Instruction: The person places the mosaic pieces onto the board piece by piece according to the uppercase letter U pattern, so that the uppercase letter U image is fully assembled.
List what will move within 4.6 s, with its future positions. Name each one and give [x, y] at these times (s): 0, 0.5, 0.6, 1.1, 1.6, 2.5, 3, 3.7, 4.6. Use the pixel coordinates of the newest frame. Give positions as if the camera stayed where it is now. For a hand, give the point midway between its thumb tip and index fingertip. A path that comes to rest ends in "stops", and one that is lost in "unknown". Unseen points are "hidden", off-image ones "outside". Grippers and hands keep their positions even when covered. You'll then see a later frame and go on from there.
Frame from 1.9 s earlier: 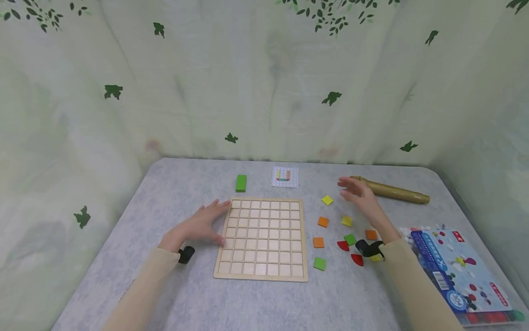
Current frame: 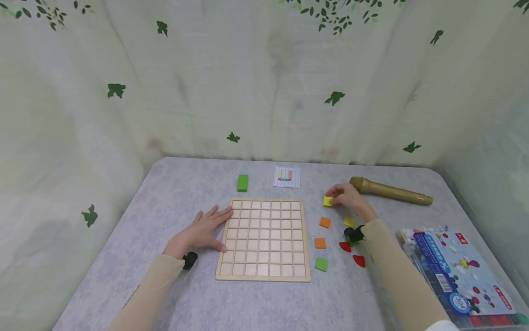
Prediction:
yellow square tile: [328, 201] [294, 203] [286, 204] [255, 210] [246, 213] stops
right hand: [320, 198] [287, 199] [278, 200] [248, 207] [238, 210] [252, 203] [294, 199] [338, 201] [339, 220]

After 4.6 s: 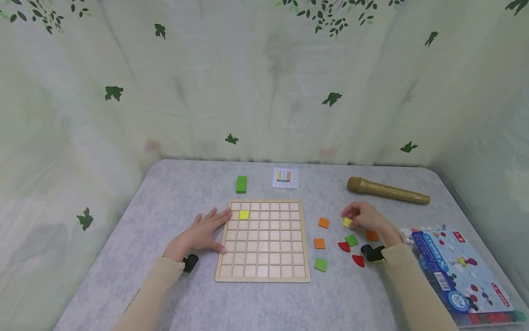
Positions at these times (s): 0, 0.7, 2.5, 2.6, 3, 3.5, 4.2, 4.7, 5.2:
yellow square tile: [347, 222] [329, 217] [243, 224] stops
right hand: [337, 220] [321, 214] [236, 220] [236, 220] [243, 216] [276, 211] [333, 223] [358, 244] [364, 254]

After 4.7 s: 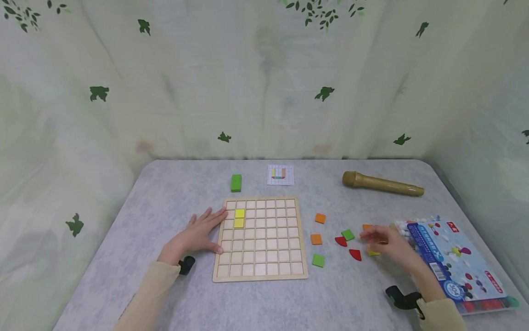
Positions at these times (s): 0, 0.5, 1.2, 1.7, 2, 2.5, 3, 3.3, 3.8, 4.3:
yellow square tile: [374, 253] [373, 249] [352, 240] [320, 232] [299, 228] [261, 230] [243, 231] [239, 233] stops
right hand: [354, 239] [361, 249] [343, 236] [312, 226] [291, 223] [255, 226] [237, 229] [234, 230] [234, 229] [265, 216]

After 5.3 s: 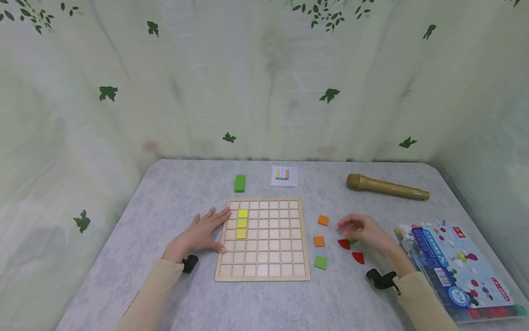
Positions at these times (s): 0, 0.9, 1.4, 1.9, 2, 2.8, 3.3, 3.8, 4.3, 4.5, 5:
red quarter-circle tile: [344, 244] [344, 243] [329, 240] [298, 234] [291, 235] [244, 240] [239, 243] stops
right hand: [332, 229] [333, 243] [319, 238] [290, 233] [282, 232] [238, 237] [233, 241] [234, 241] [245, 233] [258, 227] [296, 226]

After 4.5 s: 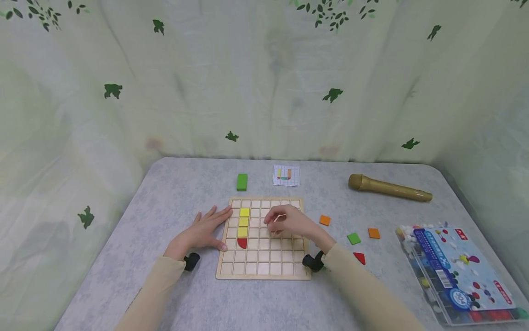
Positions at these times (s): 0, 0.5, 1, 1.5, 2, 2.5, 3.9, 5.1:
green square tile: [321, 262] [321, 262] [321, 262] [321, 262] [321, 262] [323, 259] [256, 241] [252, 243]
right hand: [259, 225] [297, 225] [312, 241] [312, 258] [314, 260] [315, 254] [251, 236] [271, 231]

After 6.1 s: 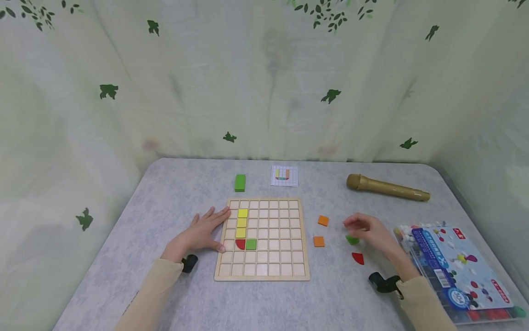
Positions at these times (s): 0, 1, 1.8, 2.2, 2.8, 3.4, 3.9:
green square tile: [352, 240] [349, 240] [310, 233] [291, 234] [266, 240] [262, 244] [263, 244]
right hand: [338, 227] [340, 238] [302, 229] [282, 229] [259, 236] [255, 240] [260, 238]

